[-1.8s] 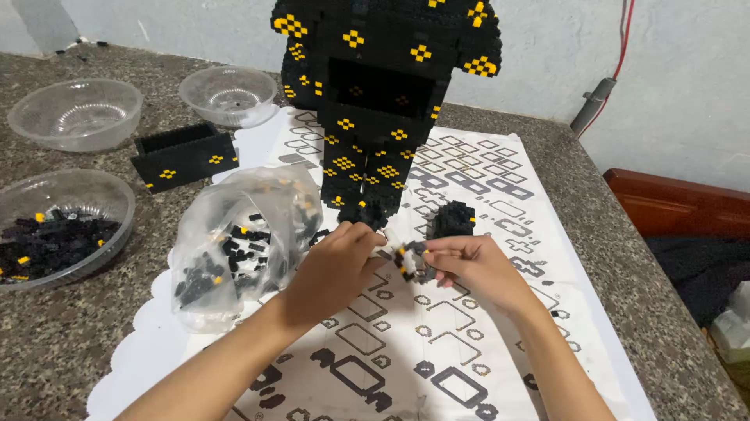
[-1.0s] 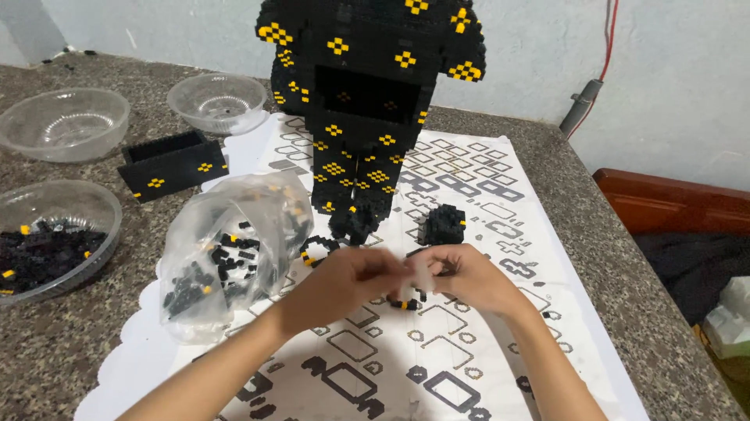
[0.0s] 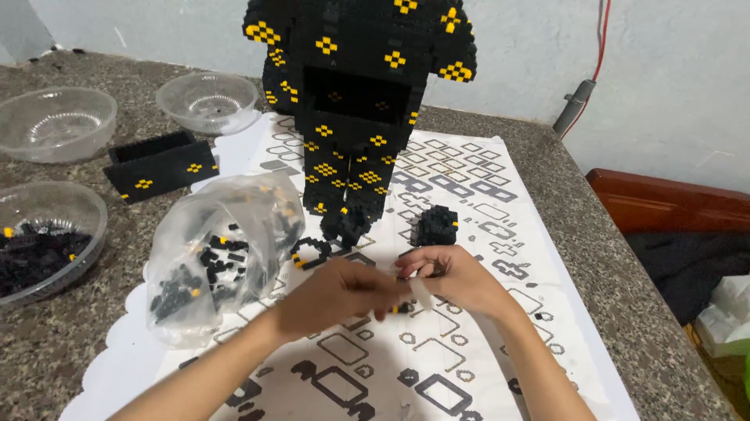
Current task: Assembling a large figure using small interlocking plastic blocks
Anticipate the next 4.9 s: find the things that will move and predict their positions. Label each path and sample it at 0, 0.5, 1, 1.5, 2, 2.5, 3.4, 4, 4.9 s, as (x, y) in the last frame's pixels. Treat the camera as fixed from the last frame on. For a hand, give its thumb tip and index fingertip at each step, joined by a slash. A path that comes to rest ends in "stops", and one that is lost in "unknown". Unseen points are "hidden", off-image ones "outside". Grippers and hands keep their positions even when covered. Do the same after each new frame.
black and yellow block ring: (400, 299) (398, 297) (395, 297) (396, 297) (399, 294) (403, 279) stops
small white plastic hammer: (417, 292) (404, 298) (411, 297) (389, 263) (379, 253) (374, 243) (349, 255) stops
left hand: (399, 297)/(414, 295) (391, 297)/(408, 293) (394, 302)/(408, 295) (365, 269)/(384, 259) (351, 264)/(370, 255) (349, 251)/(359, 242) (215, 266)/(235, 258) (207, 249)/(217, 259) (202, 264)/(237, 258)
right hand: (406, 288)/(396, 268) (410, 292)/(395, 269) (409, 290)/(396, 267) (402, 291)/(394, 272) (405, 284)/(398, 264) (415, 274)/(406, 249) (416, 271)/(402, 254) stops

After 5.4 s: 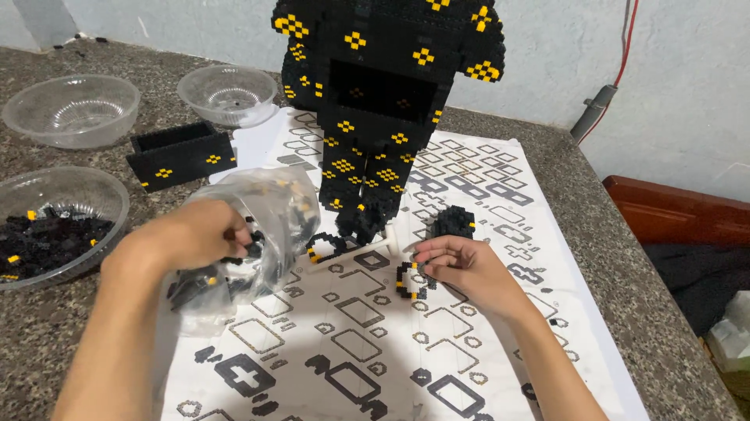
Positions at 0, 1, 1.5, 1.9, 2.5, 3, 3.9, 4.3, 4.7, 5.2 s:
black and yellow block ring: (414, 280) (414, 280) (414, 280) (415, 280) (413, 266) (426, 247) (410, 262) stops
tiny black block: hidden hidden hidden hidden (256, 242) (401, 248) stops
left hand: (235, 251)/(235, 261) (228, 243)/(240, 232) (240, 246)/(237, 236) (237, 249)/(237, 238) (252, 241)/(255, 245) (393, 263)/(404, 255) (393, 251)/(401, 244) (393, 248)/(395, 242) stops
right hand: (430, 270)/(415, 252) (429, 270)/(415, 253) (427, 274)/(415, 250) (426, 274)/(415, 249) (438, 274)/(421, 241) (436, 266)/(423, 231) (410, 257)/(404, 242) stops

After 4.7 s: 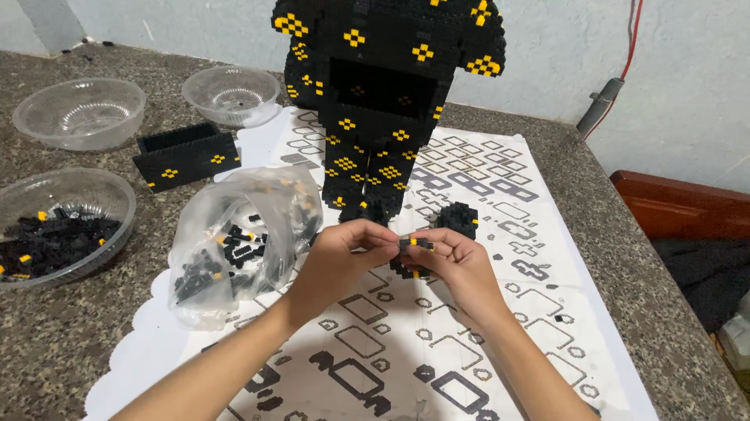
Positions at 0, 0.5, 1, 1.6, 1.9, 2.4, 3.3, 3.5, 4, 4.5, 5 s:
black and yellow block ring: (412, 257) (412, 258) (413, 263) (416, 268) (415, 268) (414, 264) (408, 260) (410, 265) (421, 303) (414, 299) (412, 289)
small white plastic hammer: hidden hidden hidden hidden hidden hidden hidden hidden hidden (385, 242) (407, 272)
left hand: (394, 251)/(397, 239) (394, 250)/(396, 238) (395, 256)/(394, 246) (398, 259)/(394, 251) (398, 261)/(391, 252) (396, 257)/(392, 242) (396, 259)/(393, 233) (402, 267)/(401, 241) (397, 273)/(403, 265) (379, 264)/(377, 258) (396, 274)/(400, 268)
right hand: (410, 250)/(408, 237) (410, 250)/(407, 238) (411, 256)/(405, 241) (412, 261)/(406, 246) (412, 262)/(406, 246) (416, 259)/(410, 240) (410, 256)/(410, 238) (415, 256)/(408, 237) (411, 293)/(408, 285) (415, 332)/(413, 280) (422, 303)/(407, 261)

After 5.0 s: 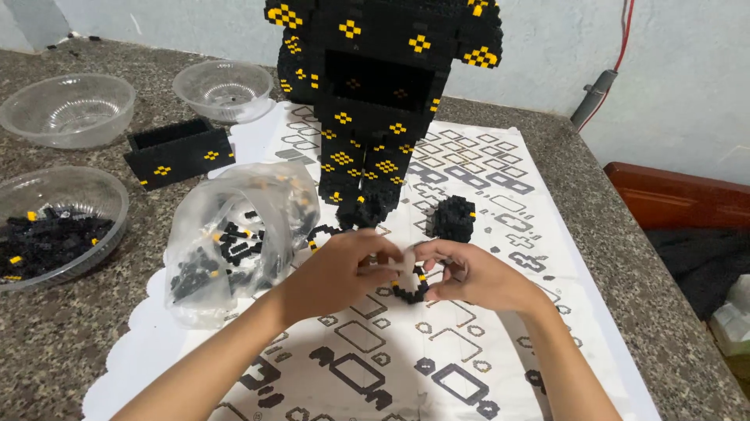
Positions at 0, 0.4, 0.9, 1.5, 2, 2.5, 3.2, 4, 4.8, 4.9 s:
small white plastic hammer: (405, 267) (411, 278) (412, 283) (413, 280) (413, 280) (412, 280) (412, 281) (414, 285) (421, 280) (411, 286)
left hand: (395, 269)/(398, 263) (398, 280)/(404, 282) (400, 284)/(406, 291) (402, 281)/(406, 290) (400, 282)/(406, 288) (400, 281)/(408, 286) (401, 281)/(406, 289) (403, 284)/(409, 292) (412, 284)/(416, 291) (399, 292)/(405, 302)

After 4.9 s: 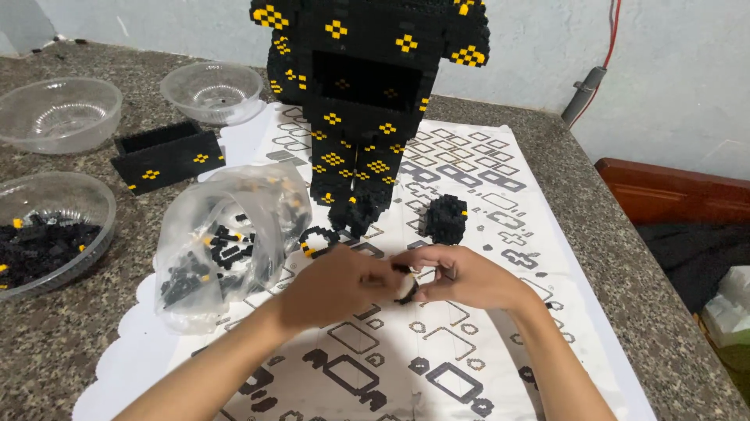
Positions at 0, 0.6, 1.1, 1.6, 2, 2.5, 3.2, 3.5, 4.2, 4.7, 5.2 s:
black and yellow block ring: (402, 284) (399, 285) (406, 282) (401, 283) (402, 277) (394, 248) (397, 249) stops
small white plastic hammer: (403, 285) (396, 264) (382, 246) (394, 239) (394, 239) hidden hidden hidden hidden hidden hidden
left hand: (391, 292)/(397, 301) (387, 266)/(386, 270) (361, 250)/(372, 247) (390, 263)/(396, 261) (386, 267)/(393, 258) (376, 242)/(376, 232) (384, 245)/(381, 238) stops
right hand: (409, 302)/(389, 261) (409, 304)/(392, 269) (422, 292)/(405, 251) (421, 281)/(406, 245) (420, 268)/(407, 235) (425, 256)/(411, 232) (420, 272)/(409, 239) (419, 273)/(409, 238) (420, 267)/(407, 243) stops

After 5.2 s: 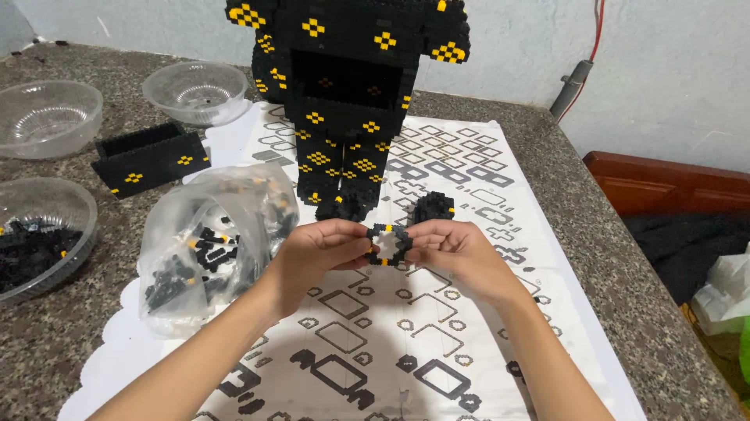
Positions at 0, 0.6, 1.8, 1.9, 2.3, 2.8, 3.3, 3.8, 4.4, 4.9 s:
black and yellow block ring: (388, 244) (391, 248) (389, 283) (387, 283) (389, 286) (387, 288) (390, 287) (385, 290) (390, 285) (388, 291)
small white plastic hammer: hidden hidden (363, 239) (369, 246) (385, 257) (380, 265) (381, 291) (392, 277) (392, 286) (402, 271)
left hand: (368, 246)/(370, 234) (368, 245)/(375, 244) (354, 256)/(358, 249) (358, 248)/(364, 243) (364, 261)/(380, 250) (360, 264)/(376, 260) (365, 287)/(380, 280) (376, 276)/(390, 269) (379, 286)/(391, 282) (388, 275)/(403, 266)
right hand: (407, 261)/(397, 238) (410, 263)/(399, 244) (405, 282)/(395, 261) (408, 288)/(399, 261) (405, 298)/(396, 267) (400, 303)/(393, 267) (399, 301)/(391, 266) (399, 301)/(393, 262) (398, 309)/(388, 262) (405, 314)/(391, 261)

